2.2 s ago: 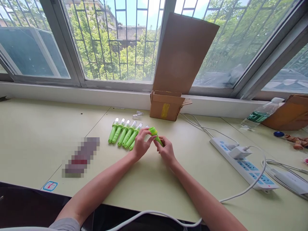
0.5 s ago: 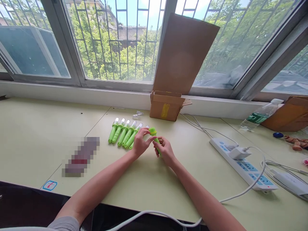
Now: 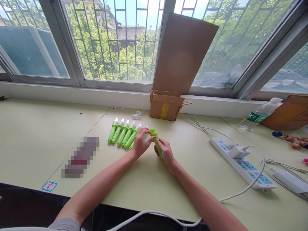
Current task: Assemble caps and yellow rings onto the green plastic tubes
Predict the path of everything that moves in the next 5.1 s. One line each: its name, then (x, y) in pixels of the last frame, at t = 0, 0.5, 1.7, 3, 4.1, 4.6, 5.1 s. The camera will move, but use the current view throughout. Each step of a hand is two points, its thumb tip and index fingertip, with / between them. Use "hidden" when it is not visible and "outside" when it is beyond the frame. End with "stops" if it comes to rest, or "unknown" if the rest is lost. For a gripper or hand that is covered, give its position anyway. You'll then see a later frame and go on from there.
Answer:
thin yellow ring: (154, 133) (153, 134) (154, 133) (157, 132) (156, 134) (151, 138) (150, 139)
left hand: (155, 138)/(151, 134) (156, 138)/(150, 135) (155, 136)/(150, 132) (151, 134)/(151, 133) (146, 124)/(143, 118) (142, 113)/(141, 110) (143, 115)/(143, 111)

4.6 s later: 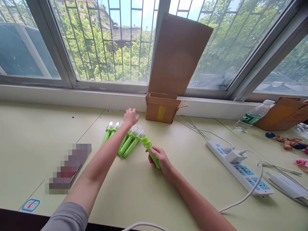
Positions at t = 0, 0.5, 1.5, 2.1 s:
green plastic tube: (152, 152) (151, 154) (152, 150) (153, 142)
clear plastic cap: hidden hidden (138, 111) (146, 130)
left hand: (138, 115)/(137, 113) (139, 118)/(139, 114) (140, 115)/(139, 109) (148, 128)/(144, 122)
right hand: (150, 149)/(148, 153) (150, 150)/(147, 154) (151, 147)/(149, 151) (152, 146)/(150, 146)

